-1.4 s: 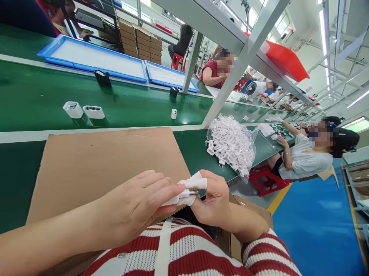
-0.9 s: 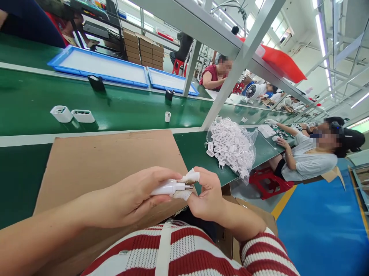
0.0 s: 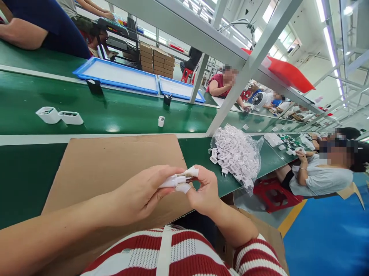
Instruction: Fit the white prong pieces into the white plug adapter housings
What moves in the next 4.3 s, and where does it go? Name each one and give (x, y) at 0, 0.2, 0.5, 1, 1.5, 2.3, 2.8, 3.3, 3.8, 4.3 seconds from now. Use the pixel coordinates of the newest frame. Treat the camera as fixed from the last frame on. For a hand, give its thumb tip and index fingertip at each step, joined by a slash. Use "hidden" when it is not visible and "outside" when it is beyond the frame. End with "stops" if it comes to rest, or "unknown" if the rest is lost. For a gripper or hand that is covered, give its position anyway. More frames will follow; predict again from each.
white adapter housing: (168, 182) (169, 171) (164, 162) (156, 123) (135, 119) stops
white prong piece: (181, 180) (180, 169) (170, 161) (157, 118) (134, 113) stops
white adapter housing: (161, 121) (161, 121) (161, 121) (161, 121) (161, 121) (106, 106) (164, 156) (163, 161) (163, 164) (161, 165)
white prong piece: hidden hidden hidden hidden hidden hidden hidden (186, 152) (177, 157) (169, 163)
white adapter housing: (71, 118) (71, 118) (71, 118) (71, 118) (71, 118) (136, 143) (149, 148) (142, 147) stops
left hand: (168, 186)/(183, 172) (172, 175)/(182, 165) (173, 165)/(177, 157) (163, 126)/(157, 120) (77, 103)/(43, 86) (128, 119)/(117, 123) (160, 159)/(154, 158) unknown
right hand: (178, 184)/(178, 184) (174, 176)/(177, 171) (172, 165)/(171, 161) (170, 155)/(173, 147) (170, 156)/(172, 149) (169, 158)/(170, 150) (210, 149)/(211, 146) (184, 152)/(192, 142) (174, 159)/(177, 151) (172, 164)/(163, 160)

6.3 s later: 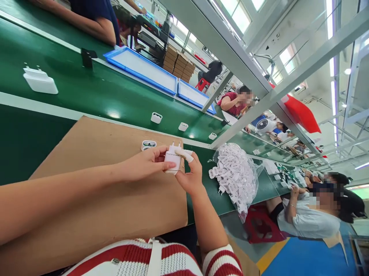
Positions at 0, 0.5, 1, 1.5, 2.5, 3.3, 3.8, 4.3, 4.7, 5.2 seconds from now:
white adapter housing: (172, 162) (174, 159) (178, 163) (98, 98) (19, 82) (19, 82) (19, 82) hidden hidden hidden
white prong piece: (175, 150) (178, 150) (180, 153) (96, 91) (62, 82) (62, 82) hidden hidden hidden hidden
white adapter housing: (156, 117) (156, 117) (156, 117) (156, 117) (172, 171) (168, 169) (167, 173) (167, 173) (165, 173) (158, 168)
white prong piece: hidden hidden hidden hidden (189, 164) (183, 168) (179, 171) (172, 170) (171, 171) (160, 165)
left hand: (180, 165)/(181, 158) (180, 162)/(182, 155) (178, 161)/(171, 157) (116, 99)/(97, 95) (174, 176)/(175, 169) (175, 179)/(174, 164) (173, 183)/(174, 168) (174, 178)/(167, 177) (174, 178)/(164, 178) (162, 164)/(161, 159)
right hand: (175, 166)/(174, 152) (172, 167)/(176, 155) (170, 168)/(175, 152) (210, 169)/(209, 165) (189, 163)/(195, 157) (183, 171)/(183, 160) (182, 171)/(182, 164) (180, 172)/(173, 166) (178, 175)/(169, 172) (198, 175)/(204, 165)

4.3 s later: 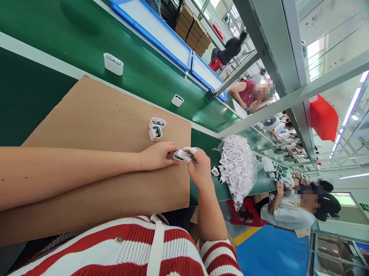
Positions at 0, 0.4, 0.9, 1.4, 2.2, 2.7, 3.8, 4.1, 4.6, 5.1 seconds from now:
white adapter housing: (178, 156) (176, 156) (173, 150) (107, 60) (75, 45) (75, 45) hidden hidden hidden hidden
white prong piece: (183, 154) (180, 154) (175, 149) (106, 49) (72, 31) (72, 31) hidden hidden hidden hidden
white adapter housing: (114, 64) (114, 64) (114, 64) (114, 64) (148, 138) (160, 162) (146, 158) stops
white adapter housing: (178, 100) (178, 100) (178, 100) (178, 100) (146, 73) (185, 170) (189, 167) stops
white prong piece: hidden hidden hidden hidden (217, 170) (227, 176) (209, 166) (197, 164) (192, 164) (193, 167)
left hand: (182, 162)/(174, 160) (181, 162)/(171, 160) (174, 147)/(171, 141) (111, 60)/(87, 30) (152, 85)/(142, 75) (168, 163)/(162, 157) (187, 171)/(186, 164) (186, 168)/(185, 167) (186, 169)/(182, 169) (186, 169)/(181, 169)
right hand: (187, 157)/(181, 150) (185, 160)/(176, 155) (204, 162)/(211, 154) (213, 167)/(214, 166) (210, 167)/(212, 165) (200, 166)/(202, 160) (200, 163)/(201, 157) (197, 169)/(191, 160) (196, 169)/(188, 170) (196, 168)/(189, 168)

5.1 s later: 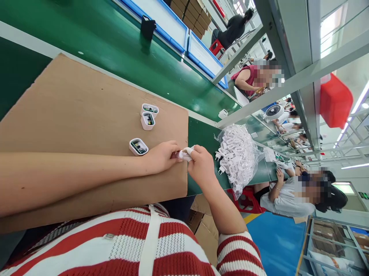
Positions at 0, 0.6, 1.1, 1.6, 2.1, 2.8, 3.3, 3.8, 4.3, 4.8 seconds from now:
white adapter housing: (148, 121) (148, 121) (148, 121) (148, 121) (146, 121) (144, 132) (187, 158) (178, 150) (172, 149) (176, 153)
white adapter housing: (181, 155) (182, 153) (199, 132) (138, 61) (127, 50) (127, 50) (127, 50) (127, 50) (127, 50) hidden
white prong piece: (184, 154) (186, 152) (206, 131) (139, 53) (126, 35) (126, 35) (126, 35) (126, 35) (126, 35) hidden
white prong piece: hidden hidden hidden hidden (222, 152) (213, 158) (206, 157) (192, 150) (174, 148) (180, 152)
left hand: (182, 159)/(178, 159) (183, 157)/(179, 158) (185, 128)/(187, 122) (144, 73)/(126, 47) (149, 130)/(154, 120) (141, 138)/(148, 127) (186, 162)/(187, 153) (183, 159)/(177, 146) (180, 155)/(176, 152) (181, 154)/(174, 153)
right hand: (194, 158)/(186, 157) (192, 158)/(184, 153) (212, 158)/(216, 154) (221, 164)/(222, 161) (214, 150)/(213, 147) (197, 147)/(195, 146) (197, 150)/(196, 146) (191, 149)/(191, 144) (187, 155)/(177, 146) (184, 153)/(179, 149)

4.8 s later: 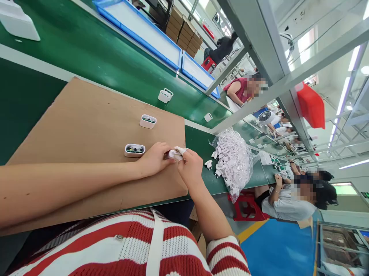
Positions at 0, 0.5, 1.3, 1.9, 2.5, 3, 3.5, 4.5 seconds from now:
white adapter housing: (171, 156) (139, 78) (124, 64) (124, 64) (124, 64) (124, 64) hidden hidden
white prong piece: (175, 154) (140, 71) (109, 57) (73, 40) (73, 40) hidden hidden hidden
white adapter housing: (164, 97) (164, 97) (176, 132) (183, 154) (172, 155) (170, 155) (180, 149) (95, 61)
white adapter housing: (168, 93) (168, 93) (177, 128) (182, 147) stops
white prong piece: hidden (209, 165) (217, 164) (205, 162) (176, 151) (173, 153) (182, 147) (93, 51)
left hand: (178, 160)/(171, 159) (144, 90)/(137, 82) unknown
right hand: (180, 159)/(175, 155) (207, 165)/(208, 160) (206, 160)/(206, 158) (197, 159)/(198, 154) (185, 160)/(180, 153) (185, 163)/(179, 163) (207, 149)/(210, 145) (203, 152)/(207, 144)

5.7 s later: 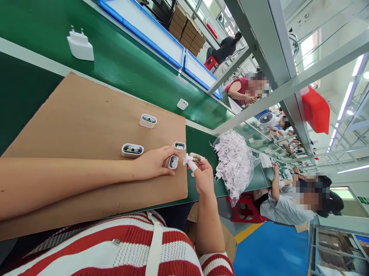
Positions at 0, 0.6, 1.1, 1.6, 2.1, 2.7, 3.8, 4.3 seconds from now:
white adapter housing: (173, 162) (170, 165) (169, 165) (171, 145) (123, 72) (53, 45) stops
white prong piece: (188, 159) (174, 164) (172, 163) (173, 142) (123, 64) (118, 62) hidden hidden
white adapter housing: (182, 104) (182, 104) (182, 104) (182, 104) (182, 104) (175, 95) (169, 168) (170, 167)
white prong piece: hidden (205, 162) (205, 162) (205, 162) (203, 164) (201, 164) (174, 167) (175, 167)
left hand: (174, 172)/(178, 158) (175, 172)/(172, 166) (174, 169)/(165, 169) (175, 148)/(169, 143) (141, 81)/(119, 65) (176, 100)/(166, 92) (174, 171)/(171, 172) (174, 171)/(169, 173)
right hand: (189, 161)/(189, 155) (182, 170)/(175, 159) (180, 170)/(175, 171) (202, 162)/(206, 155) (200, 163)/(206, 161) (201, 163)/(203, 158) (182, 171)/(174, 170) (181, 172)/(176, 174)

